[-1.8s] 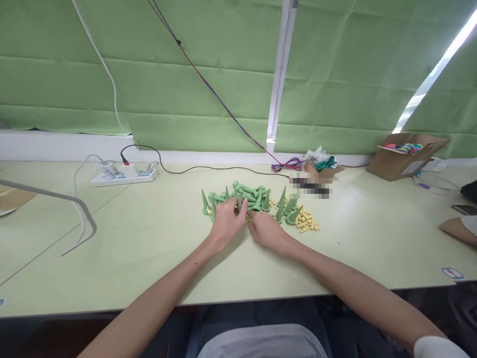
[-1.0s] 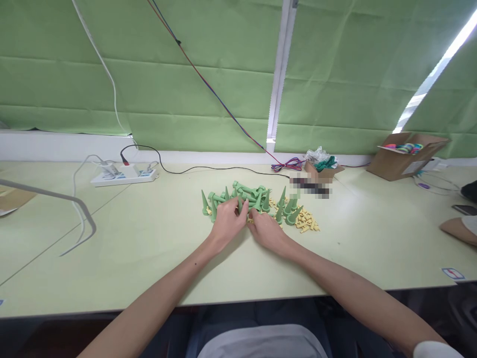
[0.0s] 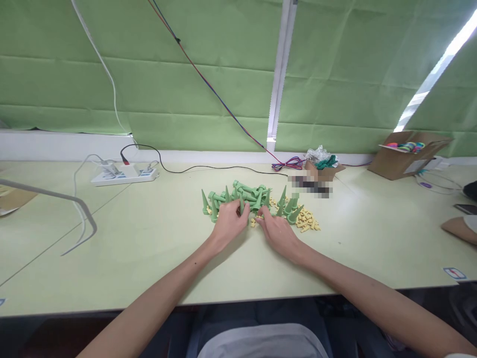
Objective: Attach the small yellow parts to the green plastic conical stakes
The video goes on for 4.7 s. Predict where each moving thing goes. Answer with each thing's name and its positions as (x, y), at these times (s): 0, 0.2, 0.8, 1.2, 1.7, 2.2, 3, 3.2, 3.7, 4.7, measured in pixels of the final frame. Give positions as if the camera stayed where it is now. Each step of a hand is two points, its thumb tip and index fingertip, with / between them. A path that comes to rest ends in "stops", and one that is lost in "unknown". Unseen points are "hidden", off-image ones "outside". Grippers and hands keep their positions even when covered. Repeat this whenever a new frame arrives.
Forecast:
green plastic conical stake: (241, 205) (244, 209) (244, 213) (245, 213) (249, 213) stops
left hand: (249, 203)/(241, 218) (250, 209)/(240, 222) (252, 210)/(242, 222) (256, 208)/(250, 222) (256, 213)/(255, 215) (256, 215)/(257, 211) (260, 215)/(259, 211) (261, 215)/(258, 212) (261, 215)/(257, 213) (257, 210)/(252, 219)
right hand: (259, 218)/(258, 219) (260, 223)/(259, 224) (256, 225)/(256, 228) (257, 223)/(257, 227) (260, 218)/(257, 219) (262, 219)/(256, 220) (264, 213)/(262, 218) (264, 212)/(262, 219) stops

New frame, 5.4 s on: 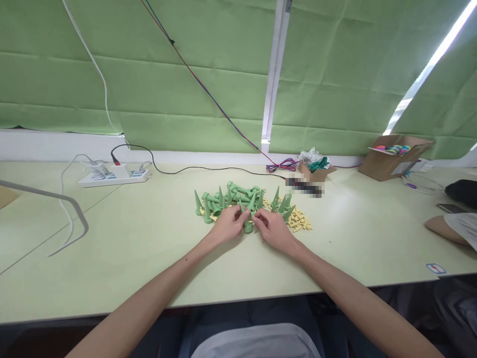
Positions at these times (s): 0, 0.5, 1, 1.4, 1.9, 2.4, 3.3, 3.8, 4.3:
left hand: (253, 209)/(248, 220) (253, 210)/(248, 220) (254, 211)/(250, 221) (252, 210)/(248, 222) (253, 212)/(247, 222) (244, 207)/(252, 222) (253, 208)/(249, 208) (255, 212)/(252, 207) (257, 218)/(254, 206)
right hand: (255, 217)/(255, 225) (254, 217)/(256, 225) (254, 217)/(257, 225) (254, 216)/(257, 223) (253, 214)/(259, 223) (254, 213)/(259, 222) (257, 208)/(261, 217) stops

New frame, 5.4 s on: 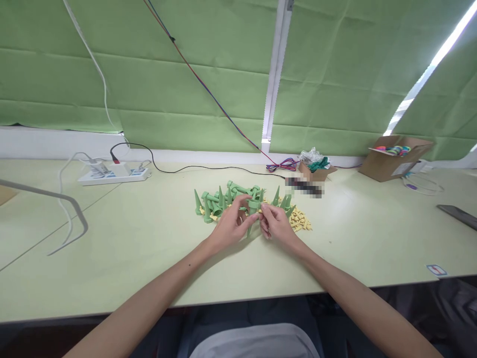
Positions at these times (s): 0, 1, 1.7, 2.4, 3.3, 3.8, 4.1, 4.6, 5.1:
left hand: (256, 214)/(252, 200) (247, 200)/(250, 227) (257, 217)/(247, 224) (255, 217)/(254, 217) (256, 208)/(254, 229) (259, 219)/(247, 222) (259, 220)/(253, 217) (254, 218)/(258, 211) (250, 214)/(247, 214)

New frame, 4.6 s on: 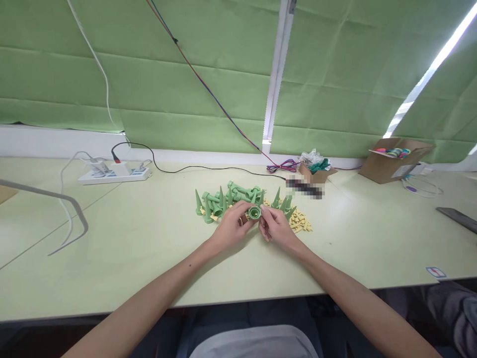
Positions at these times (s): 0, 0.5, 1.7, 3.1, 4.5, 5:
left hand: (255, 219)/(258, 212) (251, 215)/(248, 215) (256, 211)/(251, 216) (251, 204)/(251, 210) (260, 216)/(251, 227) (261, 223)/(250, 224)

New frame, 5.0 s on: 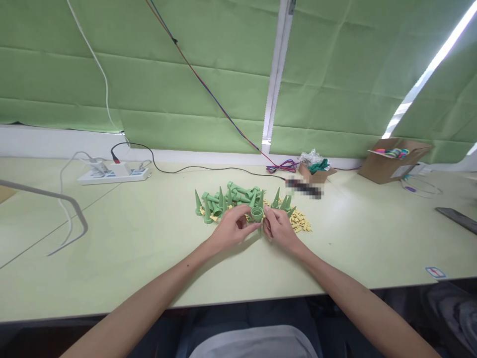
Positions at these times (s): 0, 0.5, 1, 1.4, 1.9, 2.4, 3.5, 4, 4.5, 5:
left hand: (260, 223)/(249, 225) (257, 222)/(254, 216) (253, 206)/(251, 222) (253, 205)/(255, 221) (259, 218)/(250, 222) (260, 224)/(250, 223) (255, 207)/(259, 229) (258, 209)/(256, 227) (261, 219)/(252, 227) (261, 224)/(248, 225)
right hand: (265, 206)/(271, 229) (264, 206)/(268, 230) (264, 208)/(262, 225) (262, 209)/(262, 226) (262, 208)/(267, 224) (262, 208)/(269, 228) (264, 207)/(265, 222) (264, 208)/(265, 223) (266, 206)/(268, 226) (265, 206)/(270, 231)

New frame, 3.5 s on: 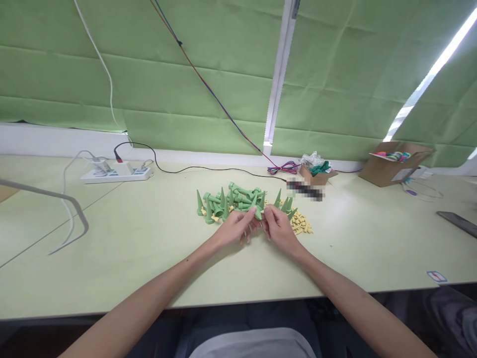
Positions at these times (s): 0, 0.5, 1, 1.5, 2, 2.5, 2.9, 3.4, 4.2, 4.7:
left hand: (257, 208)/(260, 229) (260, 210)/(258, 228) (262, 220)/(254, 228) (263, 225)/(249, 226) (261, 225)/(256, 222) (257, 213)/(254, 219) (254, 203)/(255, 223) (260, 215)/(252, 224) (263, 225)/(254, 224) (262, 220)/(257, 219)
right hand: (265, 208)/(266, 223) (266, 209)/(267, 224) (268, 207)/(269, 227) (266, 207)/(271, 232) (265, 207)/(271, 233) (268, 206)/(267, 223) (262, 212)/(263, 227) (263, 211)/(267, 226) (263, 208)/(273, 232) (265, 207)/(269, 228)

